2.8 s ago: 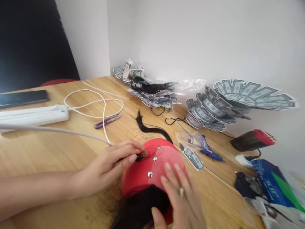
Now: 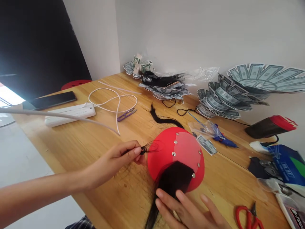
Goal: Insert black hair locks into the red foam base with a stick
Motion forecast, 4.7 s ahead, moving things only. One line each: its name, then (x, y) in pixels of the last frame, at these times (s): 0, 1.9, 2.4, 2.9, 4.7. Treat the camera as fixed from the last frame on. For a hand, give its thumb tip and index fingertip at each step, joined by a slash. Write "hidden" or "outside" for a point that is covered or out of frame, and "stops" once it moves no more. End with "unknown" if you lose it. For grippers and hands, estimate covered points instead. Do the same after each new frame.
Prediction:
small black hair lock: (142, 151) (63, 112) (84, 113) (173, 117) (129, 81)
thin wooden stick: hidden (143, 202) (139, 201) (133, 200) (220, 145)
left hand: (144, 148)/(144, 163) (67, 111)/(67, 107) unknown
right hand: (177, 208)/(153, 196) (136, 208)/(140, 216) unknown

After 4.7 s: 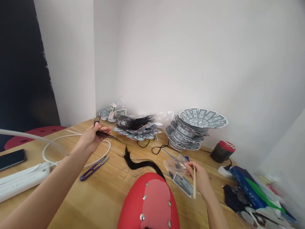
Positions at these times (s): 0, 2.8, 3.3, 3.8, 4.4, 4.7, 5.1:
small black hair lock: (101, 132) (150, 175) (145, 171) (134, 161) (93, 117) (140, 150) (151, 177)
thin wooden stick: (194, 183) hidden (180, 189) (194, 186) (215, 183) (166, 187) (166, 189)
left hand: (105, 119)/(107, 118) (155, 174)/(157, 195) (145, 170)/(150, 174) (136, 159)/(121, 183) (91, 122)/(89, 125) (143, 149)/(143, 158) (152, 177)/(157, 187)

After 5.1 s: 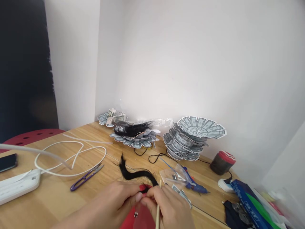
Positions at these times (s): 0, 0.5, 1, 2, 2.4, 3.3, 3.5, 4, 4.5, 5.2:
small black hair lock: (143, 192) (144, 188) (141, 183) (100, 130) (144, 173) (139, 182) (142, 181) (140, 174) (130, 154) hidden
thin wooden stick: (158, 207) (160, 209) (171, 216) (182, 205) (149, 214) (182, 211) (170, 213) (175, 214) (182, 209) (150, 217)
left hand: (145, 193)/(149, 204) (145, 192)/(144, 209) (141, 169)/(131, 187) (98, 136)/(96, 137) (145, 171)/(142, 182) (137, 173)/(129, 190) (138, 177)/(131, 193) (141, 169)/(126, 185) (129, 148)/(120, 163) (141, 183)/(138, 200)
right hand: (146, 195)/(148, 203) (141, 206)/(143, 178) (149, 196)/(149, 210) (184, 170)/(183, 178) (143, 189)/(143, 194) (168, 176)/(165, 181) (156, 184)/(158, 168) (154, 184)/(158, 205) (170, 171)/(169, 176) (143, 199)/(141, 185)

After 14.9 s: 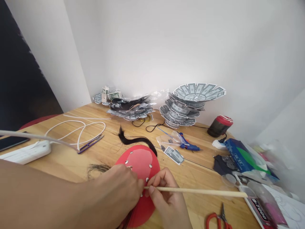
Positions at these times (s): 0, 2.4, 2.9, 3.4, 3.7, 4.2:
small black hair lock: (102, 169) (130, 189) (130, 181) (131, 178) (132, 177) (132, 181)
thin wooden stick: (196, 191) (167, 207) (175, 208) (174, 208) (185, 207) (200, 203)
left hand: (127, 186)/(127, 199) (132, 185)/(139, 195) (133, 176)/(136, 190) (134, 171)/(136, 186) (133, 171)/(132, 190) (134, 175)/(132, 192)
right hand: (146, 184)/(155, 188) (153, 190)/(154, 198) (149, 188)/(151, 193) (148, 190)/(149, 192) (148, 189)/(150, 193) (151, 186)/(153, 198)

